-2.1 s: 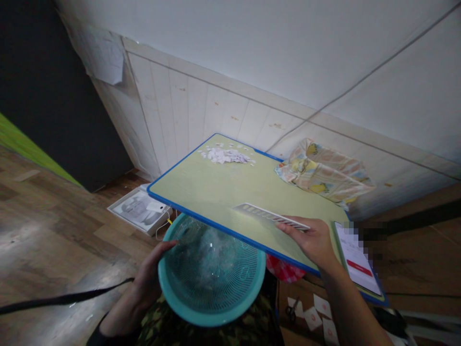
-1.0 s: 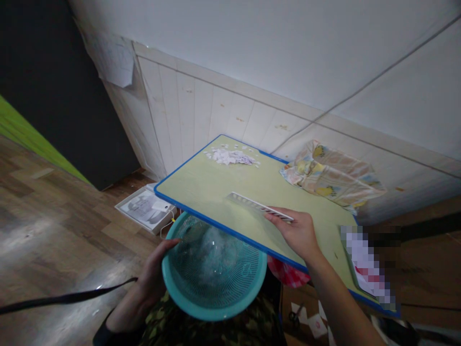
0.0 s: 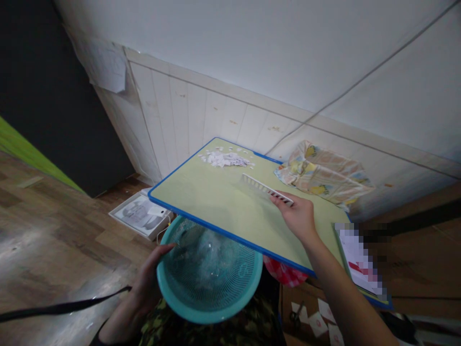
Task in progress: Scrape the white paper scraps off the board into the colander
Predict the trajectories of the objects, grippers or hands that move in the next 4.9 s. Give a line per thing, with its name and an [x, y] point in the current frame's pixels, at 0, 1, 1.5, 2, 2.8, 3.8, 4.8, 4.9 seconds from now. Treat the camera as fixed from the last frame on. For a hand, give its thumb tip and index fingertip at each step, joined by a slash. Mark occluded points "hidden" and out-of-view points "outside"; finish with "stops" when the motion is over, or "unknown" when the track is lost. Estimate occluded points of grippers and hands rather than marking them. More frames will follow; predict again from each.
white slotted plastic scraper: [265, 190] [262, 197] [256, 203] [255, 216] [256, 231] [248, 181] [257, 209] [259, 213]
left hand: [176, 248]/[183, 243] [178, 247]/[185, 244] [177, 247]/[181, 247] [176, 247]/[182, 251] [176, 247]/[183, 250] [177, 247]/[183, 250] [181, 248]/[188, 251] [181, 249]/[188, 252]
right hand: [272, 198]/[271, 194] [269, 203]/[268, 199] [263, 211]/[261, 205] [264, 224]/[261, 218] [265, 238]/[259, 235] [253, 188]/[253, 184] [266, 217]/[262, 212] [268, 220]/[263, 216]

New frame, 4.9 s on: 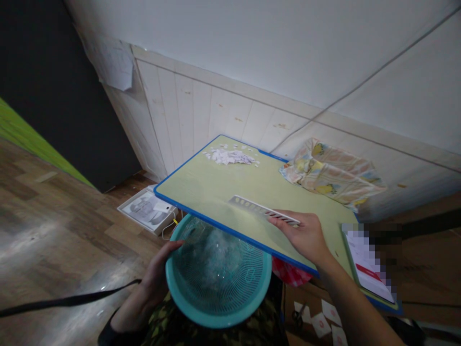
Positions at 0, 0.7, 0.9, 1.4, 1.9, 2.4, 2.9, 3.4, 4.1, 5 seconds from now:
white slotted plastic scraper: [263, 211] [270, 234] [270, 236] [270, 241] [275, 226] [269, 179] [271, 193] [266, 180] [269, 186] [273, 187]
right hand: [272, 219]/[268, 214] [281, 241]/[274, 238] [280, 242]/[274, 240] [281, 245]/[272, 241] [283, 229]/[280, 227] [275, 183]/[276, 185] [281, 197]/[281, 196] [272, 186]/[272, 185] [276, 192]/[275, 190] [282, 192]/[282, 190]

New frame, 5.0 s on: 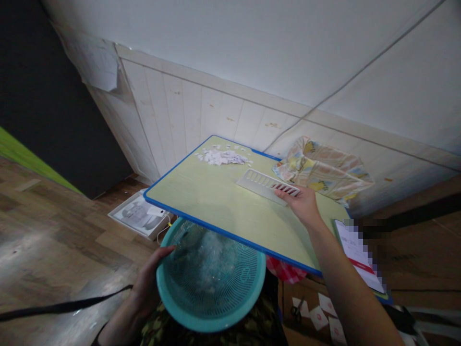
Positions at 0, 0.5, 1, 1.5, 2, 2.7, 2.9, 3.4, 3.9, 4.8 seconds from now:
white slotted plastic scraper: [267, 186] [275, 214] [271, 215] [268, 219] [268, 226] [265, 232] [266, 236] [271, 199] [261, 183] [262, 191]
right hand: [275, 191]/[275, 190] [284, 219]/[282, 215] [279, 222]/[277, 218] [276, 226]/[274, 221] [276, 230]/[274, 227] [273, 238]/[267, 234] [273, 242]/[268, 239] [277, 206]/[276, 201] [270, 191]/[269, 189] [271, 196]/[271, 194]

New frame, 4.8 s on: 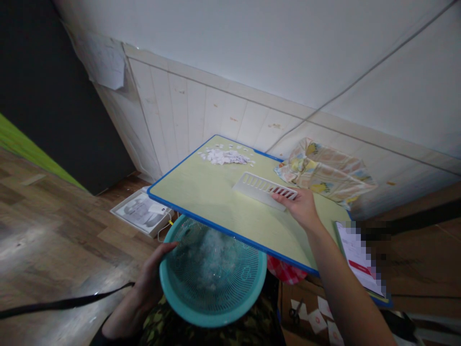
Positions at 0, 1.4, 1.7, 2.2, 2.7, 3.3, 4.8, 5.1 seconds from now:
white slotted plastic scraper: [264, 190] [262, 189] [257, 187] [260, 188] [261, 192] [269, 194] [271, 215] [255, 190]
right hand: [272, 195]/[273, 194] [267, 196]/[267, 192] [264, 194]/[263, 190] [269, 192]/[269, 192] [270, 196]/[270, 197] [278, 198]/[278, 197] [277, 220]/[275, 217] [263, 198]/[262, 194]

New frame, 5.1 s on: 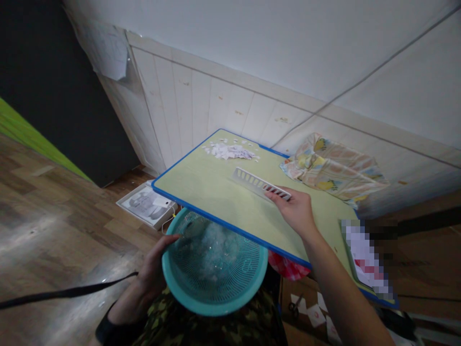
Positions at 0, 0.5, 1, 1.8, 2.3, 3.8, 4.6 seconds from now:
white slotted plastic scraper: [261, 185] [269, 187] [269, 188] [274, 185] [267, 188] [274, 204] [267, 199]
right hand: [268, 194]/[267, 190] [274, 194]/[273, 191] [275, 195]/[274, 192] [281, 193]/[280, 192] [274, 195]/[273, 194] [282, 210]/[279, 207] [276, 206]/[272, 202]

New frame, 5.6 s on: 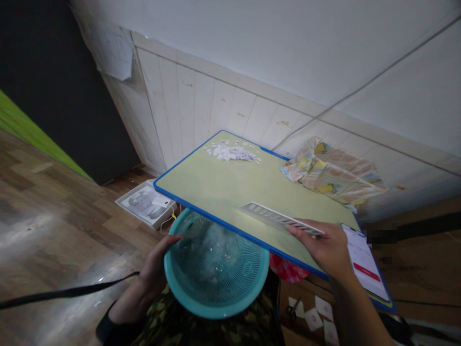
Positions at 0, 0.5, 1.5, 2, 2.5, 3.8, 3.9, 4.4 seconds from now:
white slotted plastic scraper: [282, 220] [283, 231] [269, 205] [275, 217] [275, 227] [279, 219] [271, 202] [260, 206]
right hand: [290, 228]/[286, 226] [291, 237]/[287, 236] [276, 213]/[274, 210] [283, 226]/[279, 223] [285, 235]/[280, 231] [285, 226]/[282, 224] [278, 211]/[276, 208] [269, 213]/[265, 209]

